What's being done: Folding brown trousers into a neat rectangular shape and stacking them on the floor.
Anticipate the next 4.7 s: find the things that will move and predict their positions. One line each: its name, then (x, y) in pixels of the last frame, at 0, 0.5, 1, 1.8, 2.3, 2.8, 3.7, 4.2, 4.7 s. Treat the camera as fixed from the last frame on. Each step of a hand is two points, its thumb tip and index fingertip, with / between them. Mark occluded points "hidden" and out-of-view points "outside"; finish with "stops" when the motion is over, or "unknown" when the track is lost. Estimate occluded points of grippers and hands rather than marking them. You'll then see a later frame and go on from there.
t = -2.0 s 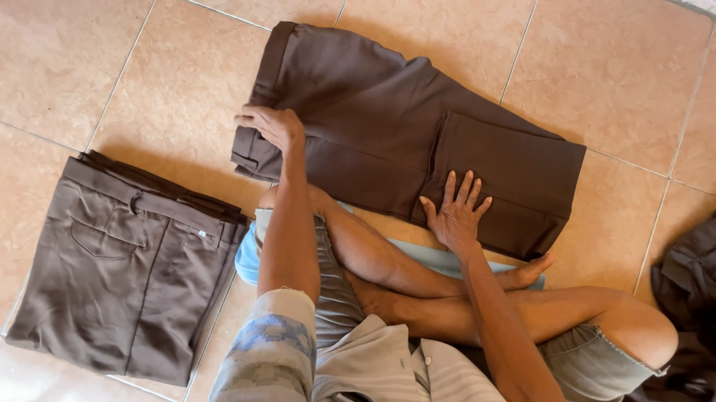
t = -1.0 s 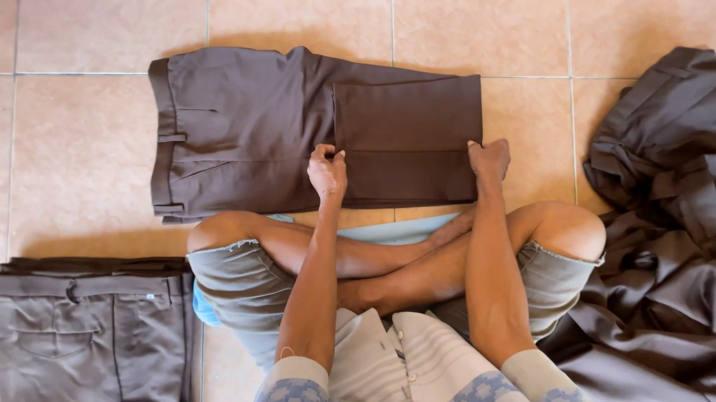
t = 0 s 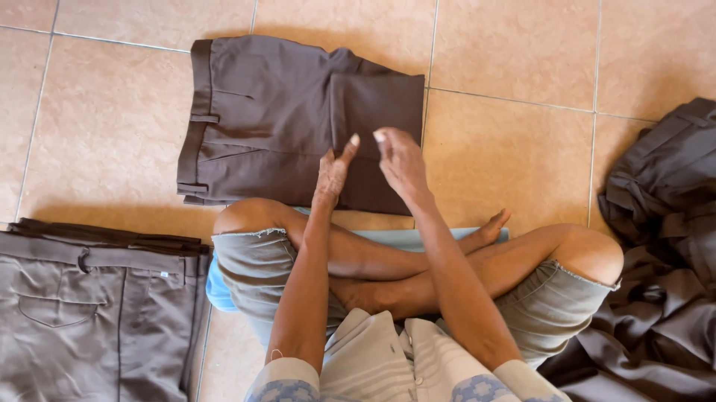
brown trousers: (302, 123) (341, 130) (335, 122) (376, 137) (373, 130) (384, 128) (416, 123) (417, 121) (377, 108)
left hand: (357, 139)/(334, 150) (399, 158)/(387, 158) (325, 101)/(319, 97) (308, 155)/(300, 154) (319, 154)/(313, 154) (309, 155)/(301, 155) (435, 186)/(431, 176) (459, 237)/(459, 231) (389, 215)/(387, 218)
right hand: (384, 139)/(379, 132) (457, 164)/(463, 165) (467, 163)/(461, 166) (452, 153)/(455, 160) (450, 158)/(488, 153) (423, 156)/(450, 140) (430, 142)/(428, 151) (398, 133)/(401, 122) (445, 117)/(458, 87)

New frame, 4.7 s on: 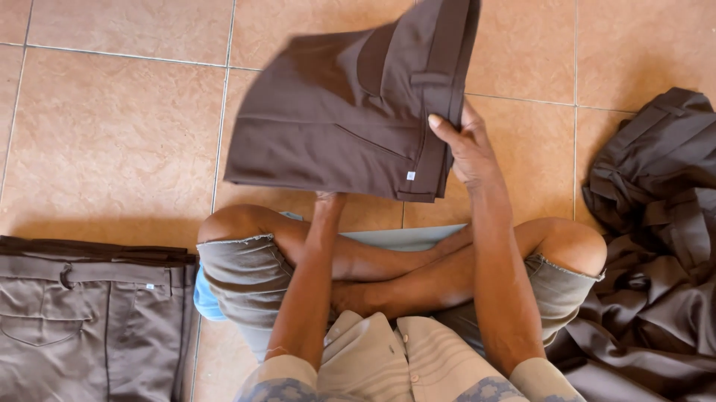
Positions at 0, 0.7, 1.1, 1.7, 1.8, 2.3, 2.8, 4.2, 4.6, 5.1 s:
brown trousers: (358, 112) (353, 137) (354, 130) (359, 129) (359, 131) (361, 139) (360, 136) stops
left hand: (377, 218)/(375, 221) (352, 207)/(340, 175) (364, 206)/(334, 166) (361, 210)/(318, 178) (360, 209)/(317, 177) (316, 201)/(298, 190) (279, 134)/(277, 134) (361, 181)/(332, 149) (357, 182)/(324, 147) (359, 174)/(320, 141)
right hand: (426, 120)/(437, 89) (422, 161)/(438, 163) (437, 161)/(445, 160) (425, 189)/(421, 157) (421, 183)/(419, 156) (424, 184)/(421, 157) (345, 220)/(332, 201) (431, 165)/(456, 155) (433, 176)/(440, 179) (404, 172)/(432, 152)

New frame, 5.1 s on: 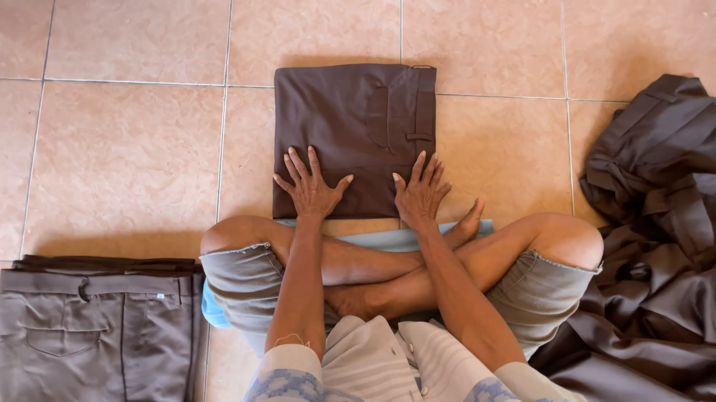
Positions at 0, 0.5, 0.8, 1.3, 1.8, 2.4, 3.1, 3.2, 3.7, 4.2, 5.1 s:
brown trousers: (355, 140) (353, 137) (354, 134) (349, 135) (349, 137) (349, 137) (349, 140) (351, 142) (358, 149) (358, 145) (115, 243)
left hand: (351, 179)/(310, 148) (350, 179)/(310, 147) (294, 163)/(264, 153) (313, 166)/(276, 151) (313, 163)/(277, 149) (312, 164)/(275, 149) (316, 164)/(283, 146) (305, 160)/(278, 147) (293, 161)/(278, 157) (296, 154)/(277, 155) (50, 298)/(40, 284)
right hand: (396, 174)/(422, 153) (398, 173)/(424, 152) (426, 166)/(440, 167) (395, 172)/(424, 153) (419, 168)/(438, 166) (422, 166)/(434, 168) (398, 171)/(421, 151) (406, 168)/(426, 152) (422, 158)/(437, 163) (422, 157)/(437, 163) (240, 144)/(237, 134)

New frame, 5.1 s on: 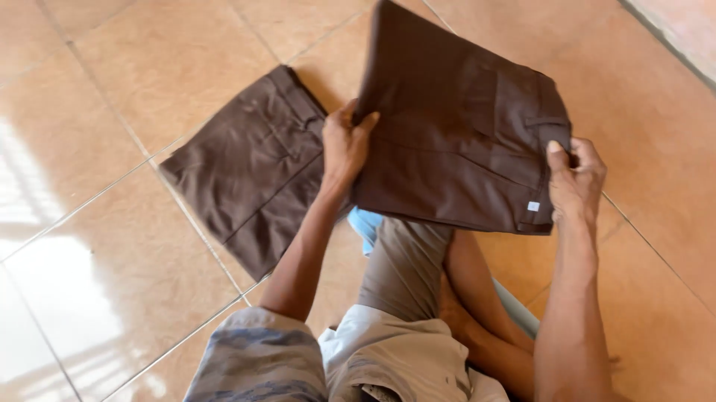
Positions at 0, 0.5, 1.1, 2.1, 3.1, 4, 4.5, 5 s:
brown trousers: (459, 134) (248, 157) (251, 158) (279, 169) stops
left hand: (371, 120)/(370, 105) (195, 197)/(196, 201) (250, 211)/(209, 203) (342, 163)/(314, 140) outside outside outside outside
right hand: (555, 151)/(560, 143) (322, 111)/(330, 102) (304, 151)/(309, 125) (429, 156)/(464, 130) outside outside outside outside

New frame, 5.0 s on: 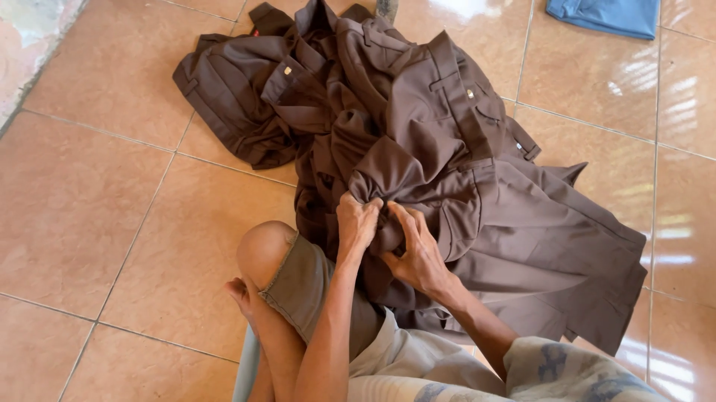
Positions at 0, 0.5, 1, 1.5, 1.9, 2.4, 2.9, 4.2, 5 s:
brown trousers: (442, 184) (420, 173) (322, 194) (149, 268) (160, 349) (160, 360) outside (140, 359) outside
left hand: (376, 207)/(374, 207) (334, 198)/(337, 199) (180, 249)/(174, 237) outside outside outside outside outside outside
right hand: (385, 254)/(390, 200) (373, 209)/(398, 141) (221, 202)/(211, 188) (27, 379)/(22, 369) outside (188, 305)/(179, 260) outside/(177, 390) (166, 355)/(140, 342) outside

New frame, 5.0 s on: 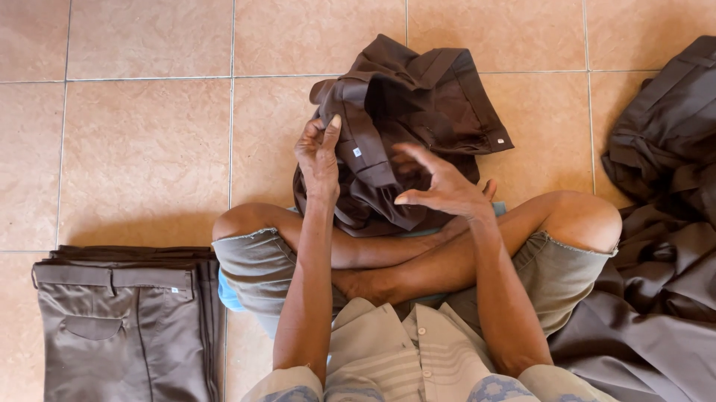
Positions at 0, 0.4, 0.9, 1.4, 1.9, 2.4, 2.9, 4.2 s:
brown trousers: (392, 134) (387, 135) (387, 140) (379, 142) (388, 154) (397, 158) (382, 157) (349, 123)
left hand: (336, 118)/(335, 124) (377, 164)/(344, 126) (284, 166)/(285, 162) (271, 175)/(272, 172) (321, 122)/(314, 110) (380, 118)/(373, 102) (412, 150)/(401, 133) (209, 148)/(214, 152)
right hand: (396, 204)/(395, 152) (404, 172)/(394, 152) (442, 154)/(438, 126) (447, 183)/(442, 141) (462, 136)/(457, 147) (451, 171)/(444, 158) (424, 146)/(413, 126) (409, 183)/(400, 170)

